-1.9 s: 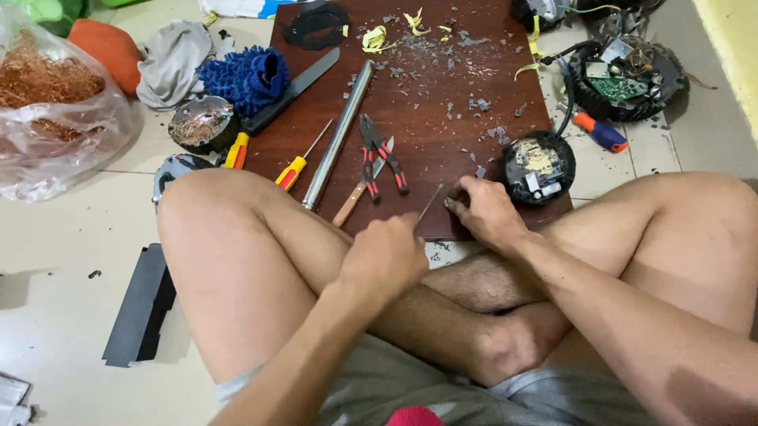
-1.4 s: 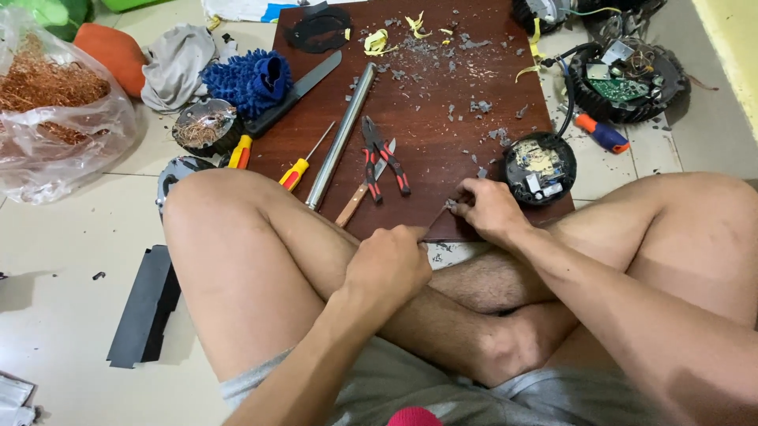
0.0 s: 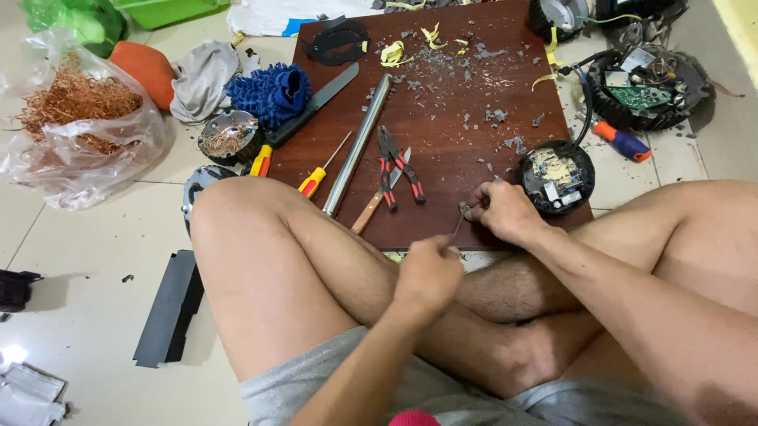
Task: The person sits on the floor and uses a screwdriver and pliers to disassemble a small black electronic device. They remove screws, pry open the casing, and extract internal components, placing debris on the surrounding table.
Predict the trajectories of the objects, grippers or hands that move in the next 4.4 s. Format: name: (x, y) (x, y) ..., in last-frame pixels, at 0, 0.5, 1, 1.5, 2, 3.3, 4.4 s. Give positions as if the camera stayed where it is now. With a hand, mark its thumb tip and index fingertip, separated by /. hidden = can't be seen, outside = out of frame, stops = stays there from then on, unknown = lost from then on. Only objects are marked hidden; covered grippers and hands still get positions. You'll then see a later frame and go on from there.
blue-handled screwdriver: (452, 238) (421, 189) (414, 184) (410, 192) (410, 192) (349, 178) (372, 198)
red and black pliers: (394, 166) (394, 166) (394, 166) (394, 166) (405, 157) (394, 156) (459, 198)
small gray component with copper wire: (465, 211) (469, 205) (457, 213) (483, 191) (484, 196) (485, 197) (499, 174)
left hand: (448, 251)/(451, 245) (423, 205)/(427, 192) (454, 206)/(452, 207) (385, 194)/(366, 200) (405, 163)/(394, 158) (396, 170)/(381, 179) (415, 234)/(426, 186)
right hand: (469, 217)/(472, 208) (468, 212)/(474, 201) (465, 218)/(466, 211) (485, 190)/(483, 190) (484, 197)/(482, 192) (484, 198)/(484, 191) (505, 179)/(505, 170)

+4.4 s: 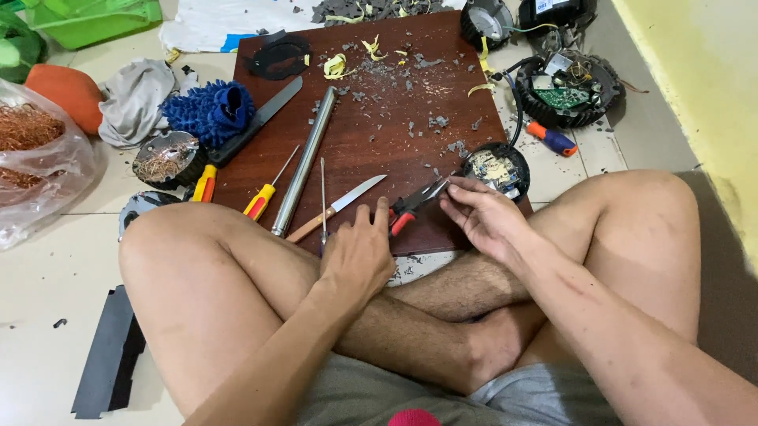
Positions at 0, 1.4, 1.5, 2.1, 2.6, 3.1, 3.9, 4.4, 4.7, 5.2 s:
red and black pliers: (405, 211) (392, 213) (392, 213) (390, 191) (414, 189) (415, 187) (399, 208) (398, 205) (390, 207) (404, 218)
small gray component with copper wire: (447, 182) (434, 202) (433, 203) (387, 138) (408, 136) (410, 137) (453, 198) (459, 206) (451, 188) (449, 192)
left hand: (370, 248)/(378, 199) (387, 242)/(375, 194) (386, 240)/(374, 197) (412, 207)/(382, 203) (429, 219)/(418, 202) (425, 215)/(413, 199) (396, 222)/(390, 199) (383, 226)/(394, 186) (380, 233)/(381, 211) (385, 237)/(385, 223)
right hand: (452, 187)/(451, 178) (430, 197)/(441, 192) (429, 198)/(441, 192) (395, 257)/(397, 225) (403, 256)/(420, 218) (401, 248)/(404, 220) (459, 182)/(453, 198) (461, 205)/(455, 197) (463, 191)/(460, 178) (457, 189)/(455, 182)

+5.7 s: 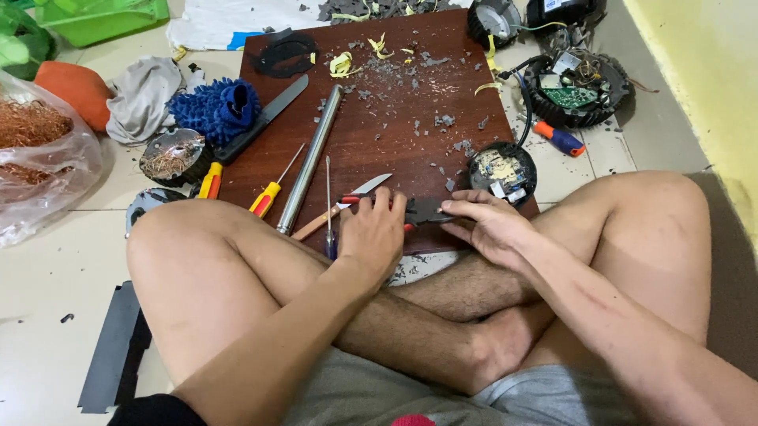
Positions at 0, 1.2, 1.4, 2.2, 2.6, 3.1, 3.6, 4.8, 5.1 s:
red and black pliers: (400, 212) (401, 218) (401, 218) (403, 219) (398, 204) (411, 199) (421, 197) (405, 214) (405, 216)
small gray component with copper wire: (442, 209) (444, 213) (443, 212) (442, 214) (421, 166) (405, 153) (418, 148) (446, 207) (446, 208)
left hand: (395, 223)/(391, 201) (393, 226)/(388, 213) (397, 229)/(390, 217) (401, 231)/(393, 220) (393, 211)/(379, 208) (430, 225)/(416, 216) (433, 217)/(414, 210) (400, 232)/(395, 213) (400, 231)/(395, 219)
right hand: (444, 203)/(453, 194) (441, 206)/(450, 197) (441, 204)/(451, 197) (440, 207)/(451, 202) (439, 202)/(437, 198) (395, 254)/(413, 218) (408, 264)/(416, 223) (445, 201)/(448, 210) (444, 202)/(446, 212)

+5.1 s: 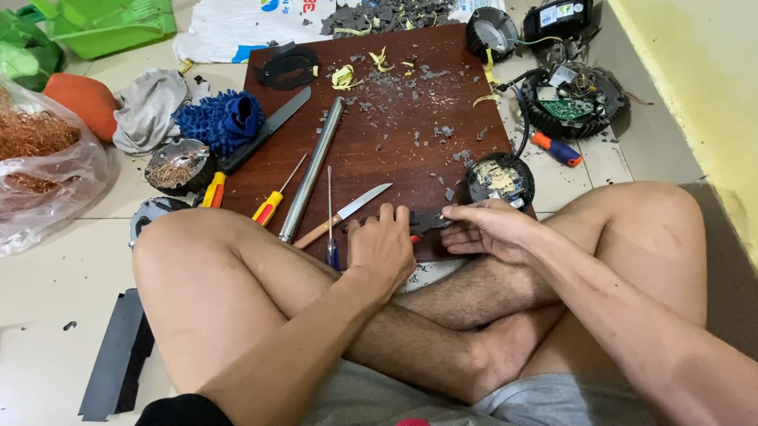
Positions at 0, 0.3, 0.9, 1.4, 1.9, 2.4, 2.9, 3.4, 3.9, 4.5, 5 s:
red and black pliers: (405, 224) (405, 224) (405, 211) (417, 200) (419, 202) (420, 208) (409, 214) (410, 213) (411, 217) (414, 192) (424, 195)
small gray component with copper wire: (445, 215) (445, 216) (406, 160) (412, 151) (415, 155) (447, 165) (458, 207) (459, 210) (455, 211) (416, 139) (428, 143)
left hand: (401, 238)/(395, 226) (406, 241)/(396, 226) (417, 228)/(406, 218) (427, 221)/(414, 211) (429, 226)/(417, 215) (417, 229)/(409, 212) (399, 232)/(397, 214) (398, 230)/(400, 209) (408, 227)/(402, 212) (427, 210)/(419, 206) (432, 219)/(425, 205)
right hand: (444, 210)/(446, 220) (443, 211)/(446, 221) (422, 233)/(433, 222) (413, 267)/(411, 241) (413, 255)/(417, 237) (436, 234)/(429, 214) (462, 200)/(470, 198) (464, 207)/(460, 198) (462, 208)/(457, 203) (412, 277)/(410, 231) (395, 279)/(403, 242)

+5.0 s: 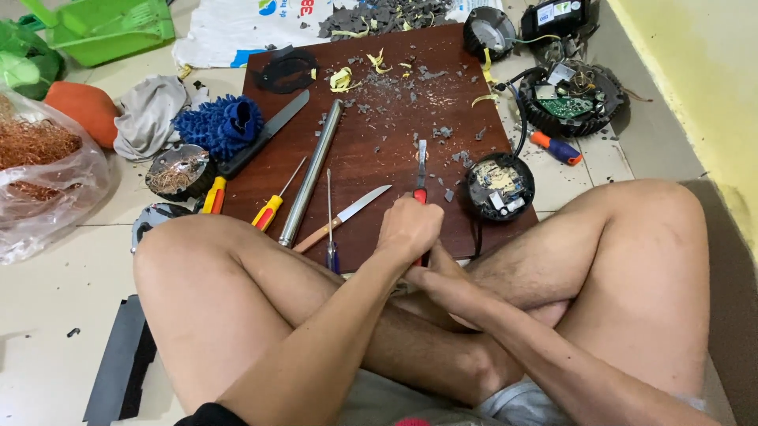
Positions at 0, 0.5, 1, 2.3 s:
red and black pliers: (420, 198) (415, 185) (403, 200) (408, 209)
small gray component with copper wire: (423, 146) (402, 134) (390, 149) (418, 162)
left hand: (428, 222)/(422, 208) (430, 205)/(440, 193) (418, 223)/(418, 216) (415, 225)/(405, 214)
right hand: (392, 283)/(400, 245) (408, 243)/(441, 214) (395, 277)/(415, 247) (393, 280)/(418, 226)

